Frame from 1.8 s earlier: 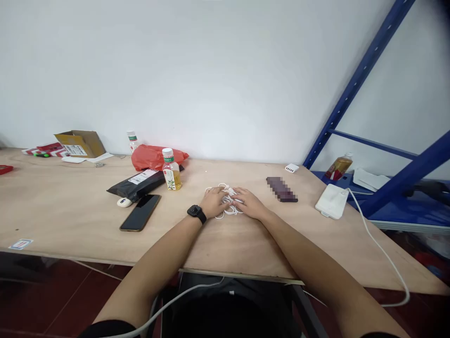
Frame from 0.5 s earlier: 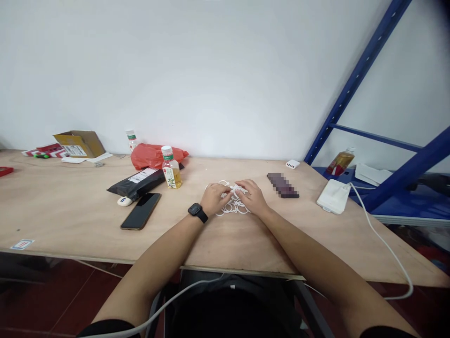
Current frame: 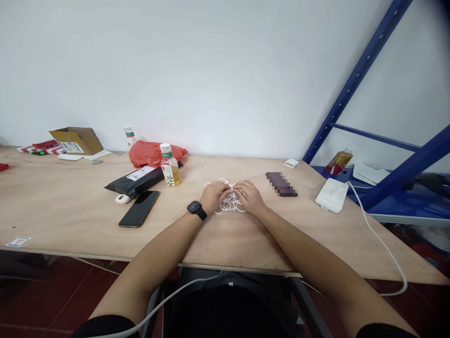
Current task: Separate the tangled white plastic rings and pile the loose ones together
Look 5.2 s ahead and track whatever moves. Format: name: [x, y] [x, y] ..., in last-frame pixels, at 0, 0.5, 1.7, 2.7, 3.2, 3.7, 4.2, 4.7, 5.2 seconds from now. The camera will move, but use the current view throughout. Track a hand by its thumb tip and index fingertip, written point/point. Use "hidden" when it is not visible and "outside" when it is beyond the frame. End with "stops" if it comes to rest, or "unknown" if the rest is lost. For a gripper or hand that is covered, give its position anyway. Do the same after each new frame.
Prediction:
white plastic ring: [231, 188] [232, 188] [208, 188] [192, 195] stops
white plastic ring: hidden hidden hidden [231, 187] [232, 188] [211, 182] [210, 187] [204, 190] [197, 193]
left hand: [233, 191]/[231, 192] [232, 190]/[230, 191] [209, 188]/[210, 187] [231, 190]/[232, 189] [231, 190]/[231, 192] [213, 182]/[212, 181] [209, 189]/[211, 185] [223, 187]/[223, 187] [231, 190]/[231, 187]

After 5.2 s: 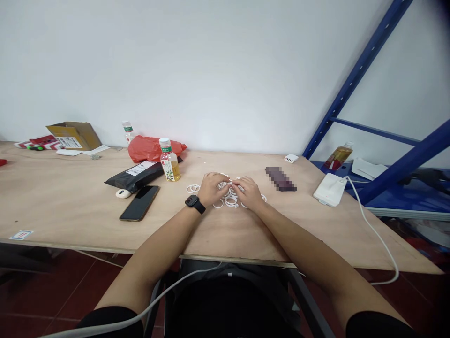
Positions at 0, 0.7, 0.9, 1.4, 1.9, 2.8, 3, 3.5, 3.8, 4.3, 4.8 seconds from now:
white plastic ring: [230, 183] [231, 184] [232, 184] [231, 182] [203, 183] hidden hidden hidden hidden hidden hidden
white plastic ring: hidden hidden hidden hidden hidden [227, 181] [227, 182] [231, 185] [231, 185] [211, 182] hidden
left hand: [231, 185]/[231, 182] [232, 185]/[231, 186] [232, 184]/[231, 185] [230, 183]/[230, 183] [203, 183]/[201, 184] [226, 180]/[227, 180] [228, 181]/[227, 182] [232, 184]/[229, 187] [229, 183]/[227, 185] [213, 183]/[213, 182] [224, 184]/[226, 183]
right hand: [233, 185]/[229, 185] [233, 185]/[230, 186] [233, 185]/[230, 185] [233, 183]/[229, 183] [216, 207]/[212, 200] [229, 189]/[227, 191] [229, 190]/[227, 192] [233, 184]/[231, 186] [234, 183]/[231, 184] stops

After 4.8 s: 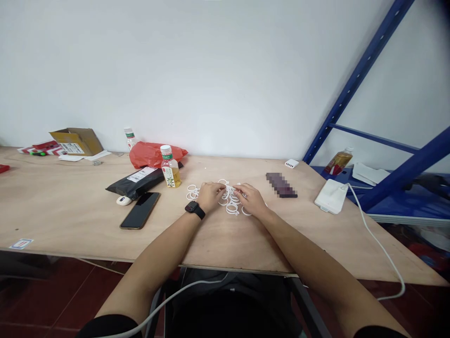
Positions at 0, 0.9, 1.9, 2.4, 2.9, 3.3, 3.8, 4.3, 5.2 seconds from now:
white plastic ring: hidden hidden [230, 186] [232, 185] [221, 183] [226, 181] [231, 189] [232, 193] [201, 185]
left hand: [225, 190]/[226, 189] [233, 197]/[236, 186] [228, 190]/[228, 190] [229, 185]/[227, 186] [221, 177]/[219, 182] [225, 180]/[222, 184] [230, 185]/[232, 186] [234, 195]/[239, 191] [222, 200]/[223, 196]
right hand: [235, 191]/[231, 188] [235, 190]/[231, 190] [235, 191]/[232, 187] [237, 191]/[235, 179] [239, 195]/[234, 191] [237, 190]/[235, 187] [236, 190]/[232, 188] [234, 192]/[233, 194] [232, 195]/[230, 194]

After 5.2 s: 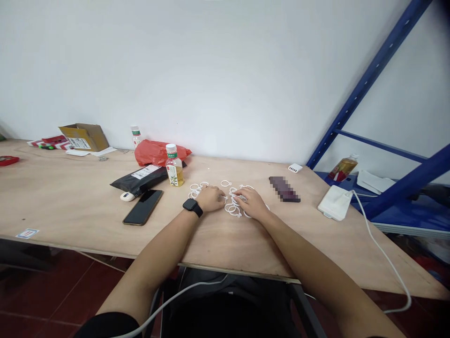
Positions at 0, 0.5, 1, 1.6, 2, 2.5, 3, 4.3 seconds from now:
white plastic ring: hidden [223, 199] [233, 194] [218, 199] hidden hidden hidden hidden
left hand: [224, 202]/[225, 197] [220, 194]/[223, 195] [233, 197]/[234, 196] [219, 192]/[216, 194] [229, 197]/[228, 195] [234, 189]/[233, 189] [236, 192]/[236, 192] [231, 199]/[233, 192]
right hand: [235, 197]/[233, 196] [230, 209]/[227, 207] [236, 194]/[234, 196] [235, 197]/[233, 192] [237, 199]/[235, 198] [236, 198]/[232, 197] [238, 193]/[236, 194] [241, 194]/[239, 195]

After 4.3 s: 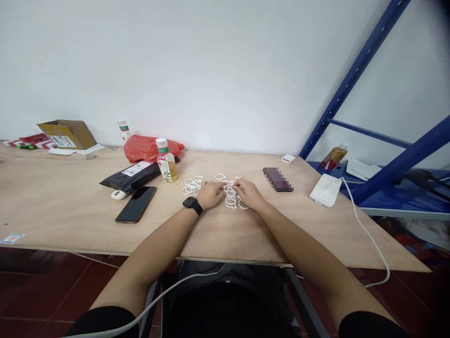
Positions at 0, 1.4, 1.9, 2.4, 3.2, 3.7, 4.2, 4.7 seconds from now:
white plastic ring: hidden [232, 187] [231, 186] [220, 179] hidden hidden hidden hidden
left hand: [226, 192]/[228, 185] [230, 185]/[233, 181] [231, 186]/[230, 187] [220, 177]/[219, 177] [226, 193]/[227, 191] [229, 188]/[229, 188] [229, 187]/[230, 187] [228, 185]/[230, 183]
right hand: [235, 186]/[233, 188] [234, 184]/[232, 184] [234, 185]/[231, 186] [234, 184]/[231, 183] [231, 195]/[227, 193] [231, 186]/[228, 185] stops

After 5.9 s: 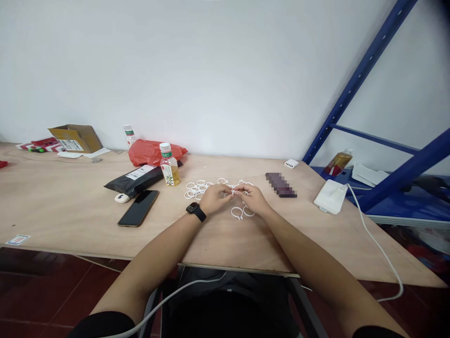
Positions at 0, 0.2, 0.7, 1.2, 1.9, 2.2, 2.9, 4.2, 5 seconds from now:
white plastic ring: [233, 192] [234, 191] [233, 196] [216, 189] hidden hidden hidden hidden hidden
white plastic ring: hidden hidden hidden [228, 188] [228, 188] [228, 193] [232, 195] [216, 194] hidden
white plastic ring: [223, 181] [223, 181] [223, 181] [223, 181] [223, 181] [223, 181] [223, 181] [224, 181] [232, 194]
left hand: [234, 194]/[233, 194] [235, 192]/[233, 193] [234, 191]/[231, 194] [217, 189]/[216, 191] [226, 195]/[226, 193] [227, 197]/[227, 197] [232, 192]/[234, 195] [220, 186]/[221, 181] [232, 189]/[231, 193]
right hand: [234, 191]/[233, 190] [235, 190]/[232, 188] [233, 191]/[232, 190] [238, 191]/[234, 186] [238, 196]/[236, 194] [240, 193]/[240, 190] [234, 192]/[233, 193] [230, 182]/[230, 183] [235, 188]/[232, 191]

